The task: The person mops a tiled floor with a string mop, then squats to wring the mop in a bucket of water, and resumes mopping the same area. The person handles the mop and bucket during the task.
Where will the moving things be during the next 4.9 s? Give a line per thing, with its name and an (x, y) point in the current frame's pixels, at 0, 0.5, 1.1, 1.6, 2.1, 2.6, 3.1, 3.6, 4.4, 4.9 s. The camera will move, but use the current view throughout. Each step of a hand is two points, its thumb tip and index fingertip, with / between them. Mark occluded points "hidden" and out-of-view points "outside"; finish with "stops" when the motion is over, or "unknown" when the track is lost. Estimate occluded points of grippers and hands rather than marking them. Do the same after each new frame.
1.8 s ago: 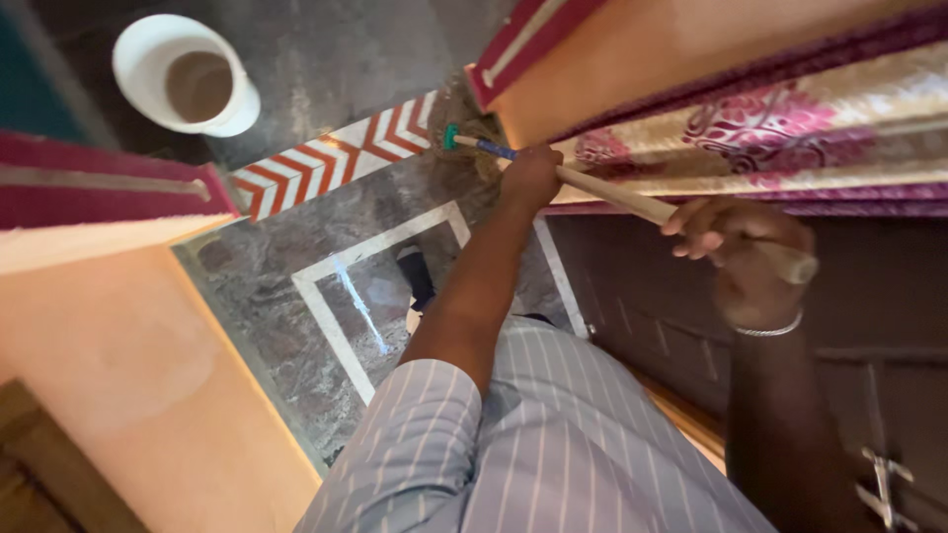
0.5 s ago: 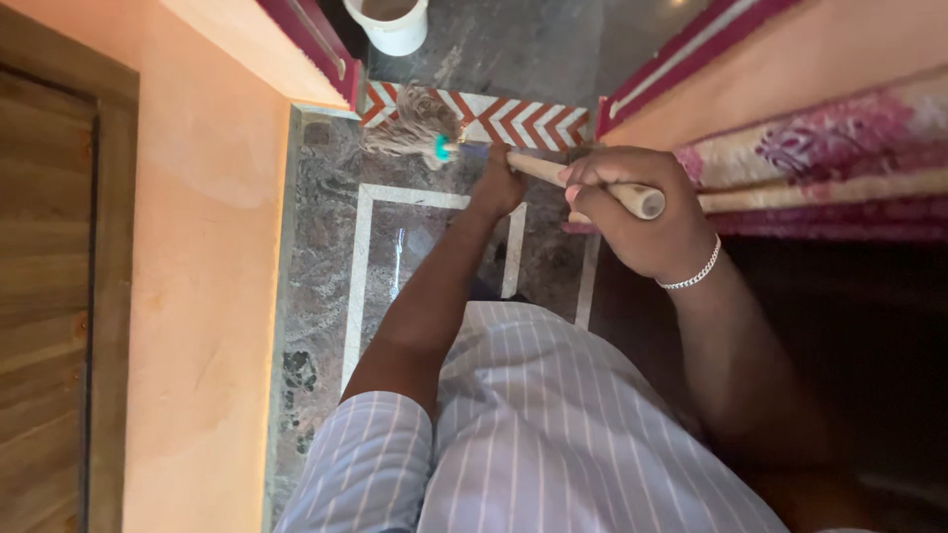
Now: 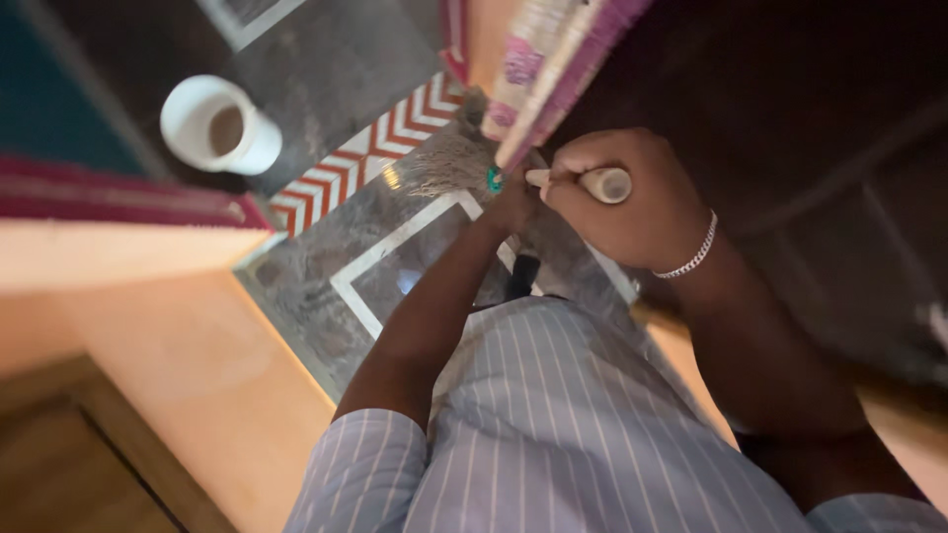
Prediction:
string mop with wooden handle: (530, 178) (614, 328) (627, 397) outside outside outside outside outside outside outside
left hand: (559, 196)/(545, 161) (603, 310)/(613, 303) (595, 358)/(600, 346) (674, 487)/(680, 479) outside (676, 524)/(676, 513) outside outside outside outside
right hand: (552, 192)/(572, 197) (644, 412)/(651, 417) (736, 527)/(733, 530) outside outside outside outside outside outside outside

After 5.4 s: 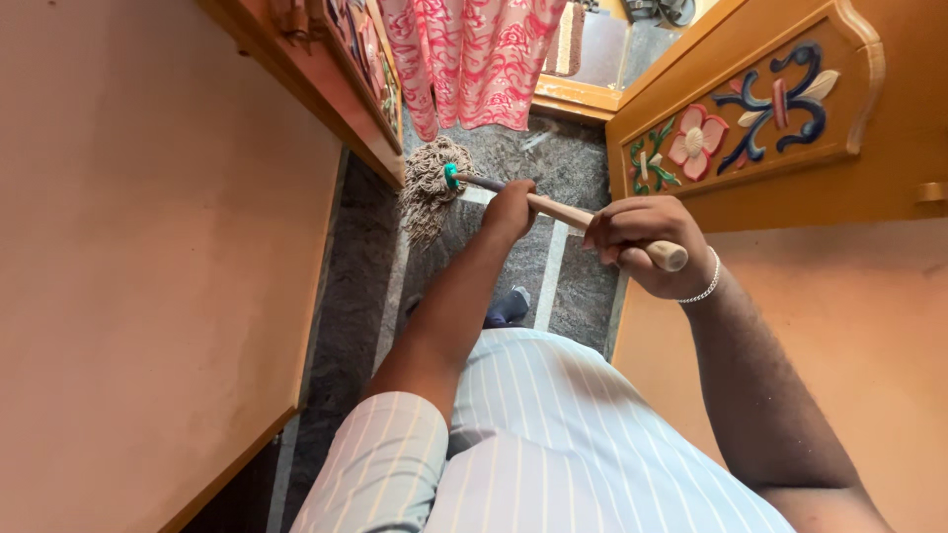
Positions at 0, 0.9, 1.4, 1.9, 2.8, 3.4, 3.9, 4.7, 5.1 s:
string mop with wooden handle: (539, 203) (517, 101) (640, 92) (664, 162) (555, 225) (642, 313) (604, 383) (480, 412) (576, 506)
left hand: (540, 199)/(531, 203) (510, 122)/(497, 125) (624, 135)/(610, 136) (649, 199)/(646, 198) (549, 225)/(522, 222) (638, 321)/(627, 295) (591, 374)/(594, 361) (482, 372)/(472, 361) (583, 438)/(573, 431)
right hand: (616, 255)/(615, 258) (588, 104)/(595, 103) (748, 60)/(754, 66) (704, 152)/(708, 154) (655, 264)/(668, 277) (648, 373)/(649, 400) (659, 517)/(638, 503) outside outside

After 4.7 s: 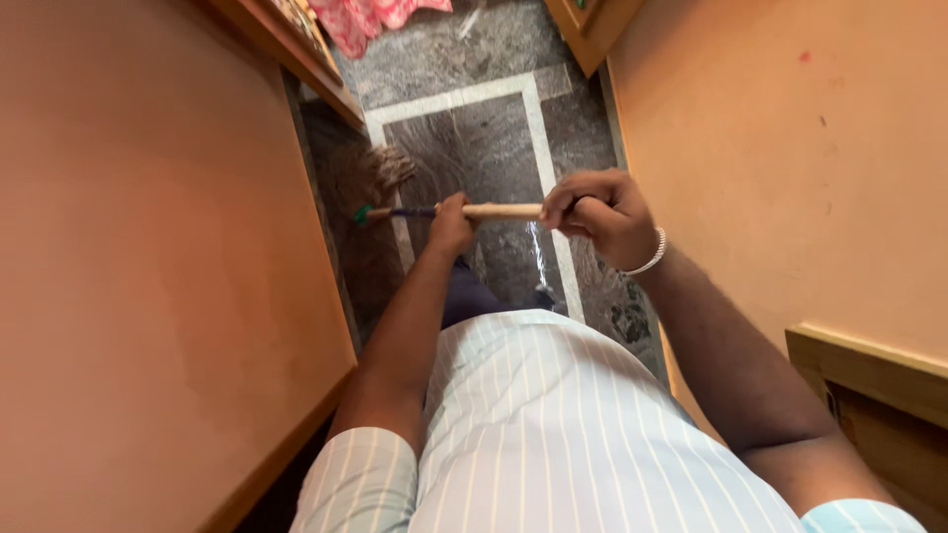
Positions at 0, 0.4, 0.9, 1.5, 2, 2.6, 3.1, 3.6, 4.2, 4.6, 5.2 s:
string mop with wooden handle: (474, 212) (594, 234) (573, 295) (411, 368) (562, 401) (741, 484) (558, 465) (553, 497) outside outside outside
left hand: (480, 214)/(467, 208) (598, 216)/(587, 217) (575, 280)/(577, 268) (430, 335)/(426, 325) (565, 346)/(559, 339) (703, 426)/(703, 415) (536, 416)/(532, 403) (537, 423)/(528, 411) (593, 520)/(594, 507) outside (564, 521)/(549, 510)
right hand: (578, 211)/(554, 221) (687, 304)/(665, 321) (643, 368)/(612, 371) (483, 388)/(458, 393) outside outside outside outside outside outside outside

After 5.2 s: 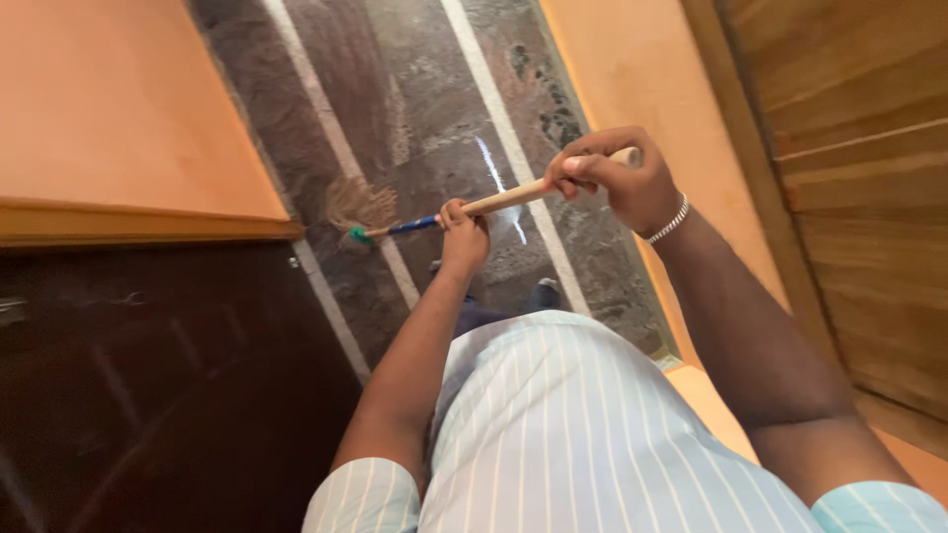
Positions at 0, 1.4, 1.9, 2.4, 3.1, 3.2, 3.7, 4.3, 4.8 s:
string mop with wooden handle: (477, 207) (514, 329) (449, 436) (577, 419) (601, 473) (584, 491) (591, 531) outside outside
left hand: (481, 214)/(463, 203) (503, 313)/(494, 291) (453, 391)/(443, 389) (587, 366)/(575, 349) (572, 420)/(572, 404) (553, 440)/(553, 419) (559, 464)/(550, 457) (705, 484)/(704, 473) outside
right hand: (570, 162)/(553, 178) (591, 349)/(582, 349) (511, 498)/(503, 491) outside outside outside outside outside outside

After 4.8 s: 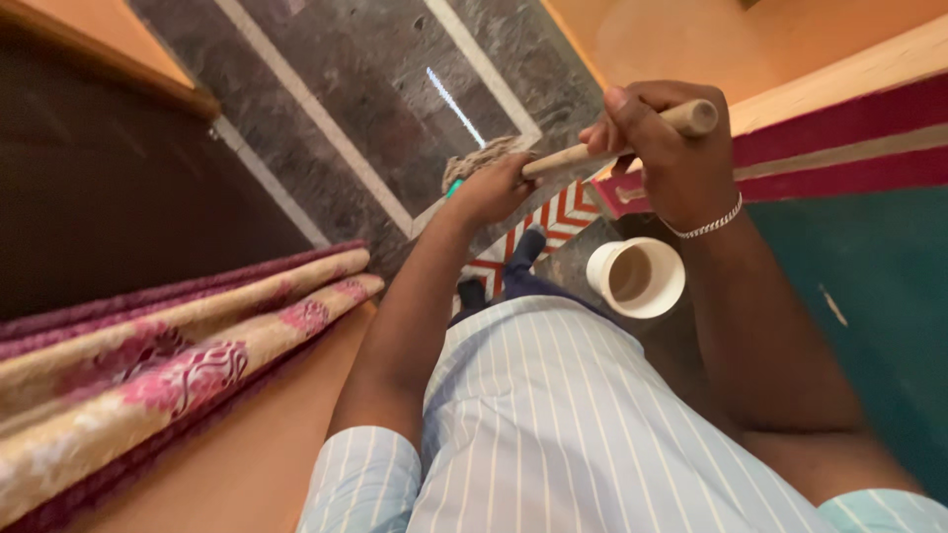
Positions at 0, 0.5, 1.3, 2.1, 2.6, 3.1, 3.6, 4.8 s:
string mop with wooden handle: (539, 167) (481, 259) (664, 264) (604, 387) (697, 382) (799, 328) (678, 203) (924, 358)
left hand: (539, 182)/(540, 163) (484, 260)/(476, 255) (642, 254)/(642, 247) (578, 355)/(566, 347) (662, 345)/(655, 340) (738, 313)/(734, 300) (722, 225)/(704, 230) unknown
right hand: (614, 93)/(606, 139) (539, 215)/(532, 231) (714, 309)/(712, 331) (726, 421)/(712, 428) (872, 441)/(854, 452) outside outside (920, 340)/(904, 316)

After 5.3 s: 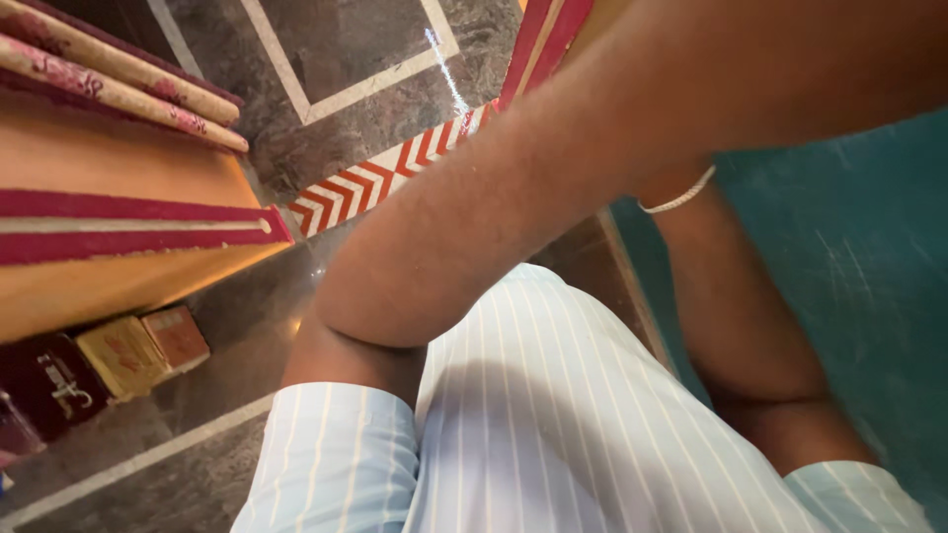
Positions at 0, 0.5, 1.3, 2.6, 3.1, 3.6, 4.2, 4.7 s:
string mop with wooden handle: (595, 125) (622, 105) (557, 180) (589, 134) (623, 114) (569, 148) (577, 192) (573, 165)
right hand: (582, 97)/(591, 72) (569, 99)/(584, 119) (534, 179)/(530, 170) (550, 155)/(553, 129) (582, 142)/(589, 118) (557, 155)/(559, 152) (554, 184)/(560, 157) (559, 149)/(559, 135)

